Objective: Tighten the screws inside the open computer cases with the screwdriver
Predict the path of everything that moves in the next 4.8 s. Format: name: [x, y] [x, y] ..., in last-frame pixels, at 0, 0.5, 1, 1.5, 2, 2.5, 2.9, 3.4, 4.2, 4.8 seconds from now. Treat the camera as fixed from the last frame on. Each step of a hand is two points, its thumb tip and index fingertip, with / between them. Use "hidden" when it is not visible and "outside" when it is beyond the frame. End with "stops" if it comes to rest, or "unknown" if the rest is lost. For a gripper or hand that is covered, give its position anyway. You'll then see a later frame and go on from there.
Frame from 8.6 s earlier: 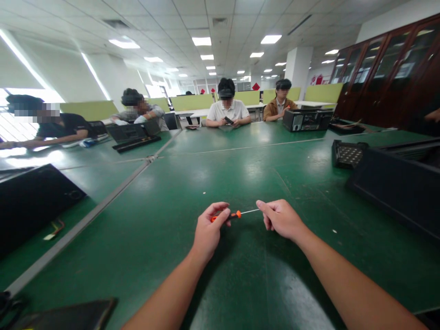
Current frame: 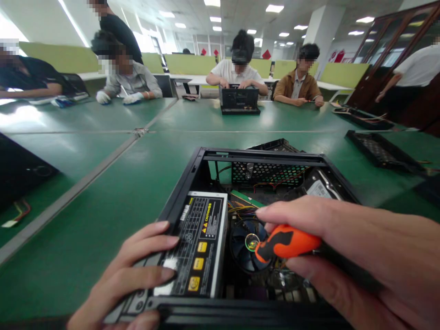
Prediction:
orange and black screwdriver: [276, 245] [241, 247] [240, 264] [243, 251] [244, 241] [239, 198] [241, 203] [240, 200] hidden outside
open black computer case with blue fan label: [258, 240] [260, 242] [260, 242] [258, 241] [257, 244] [248, 248] [250, 246] [248, 246] [324, 302] hidden
left hand: [154, 301]/[168, 278] [156, 311]/[165, 286] [157, 307]/[167, 283] [149, 308]/[168, 282] [151, 311]/[167, 282] [153, 314]/[168, 285] [150, 317]/[167, 287] [150, 319]/[167, 288] [187, 308]/[190, 282] outside/[381, 250]
right hand: [299, 252]/[259, 228] [256, 247]/[230, 237] [257, 266]/[233, 249] [259, 257]/[233, 238] [254, 237]/[225, 216] [247, 197]/[231, 181] [250, 202]/[233, 187] [250, 201]/[232, 185] unknown

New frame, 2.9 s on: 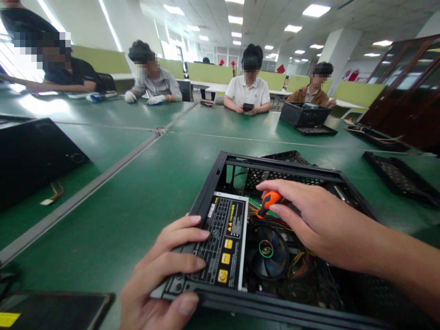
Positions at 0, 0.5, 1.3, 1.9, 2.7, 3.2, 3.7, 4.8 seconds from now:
orange and black screwdriver: [266, 204] [267, 202] hidden outside outside outside outside [259, 233]
open black computer case with blue fan label: [276, 244] [275, 244] hidden hidden [48, 254] [8, 208] outside outside
left hand: [191, 292]/[201, 270] [190, 294]/[201, 271] [224, 289]/[226, 267] outside/[402, 267] [180, 209]/[164, 176] unknown

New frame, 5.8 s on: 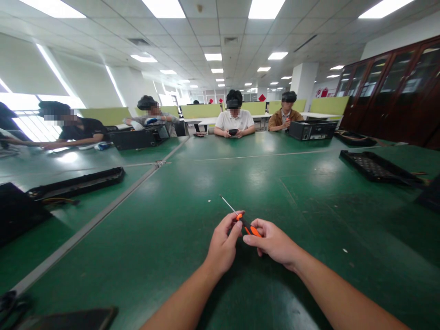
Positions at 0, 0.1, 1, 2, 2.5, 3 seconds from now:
orange and black screwdriver: [245, 223] [245, 223] [247, 225] [257, 224] [362, 282] outside
open black computer case with green fan label: [431, 196] [431, 196] [431, 196] [431, 196] outside [308, 249]
left hand: [241, 222]/[244, 213] [241, 223]/[245, 213] [244, 227]/[247, 215] [246, 245]/[264, 241] [347, 242]/[355, 223] [241, 201]/[236, 217]
right hand: [243, 238]/[250, 235] [243, 238]/[250, 235] [244, 246]/[250, 233] [255, 222]/[249, 218] unknown

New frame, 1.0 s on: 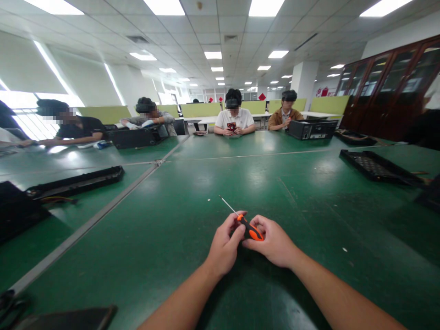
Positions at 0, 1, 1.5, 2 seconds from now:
orange and black screwdriver: [246, 225] [256, 223] [361, 282] outside
open black computer case with green fan label: [431, 196] [431, 196] outside [312, 252]
left hand: [244, 227]/[247, 215] [245, 244]/[264, 241] [347, 242]/[355, 223] [241, 200]/[236, 216]
right hand: [243, 246]/[250, 233] [255, 222]/[249, 217] unknown

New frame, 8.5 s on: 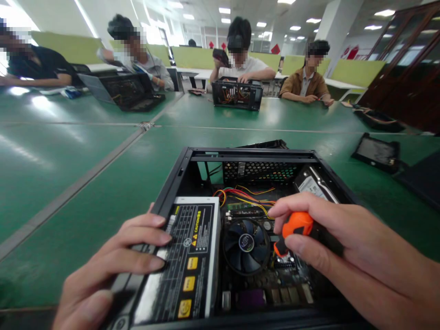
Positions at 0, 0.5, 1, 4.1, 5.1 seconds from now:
orange and black screwdriver: [290, 235] [287, 238] [257, 227] hidden [265, 274]
open black computer case with green fan label: hidden hidden [246, 245] [275, 258] [179, 208]
right hand: [292, 241]/[270, 223] [284, 251]/[272, 239] [259, 245]/[229, 209] unknown

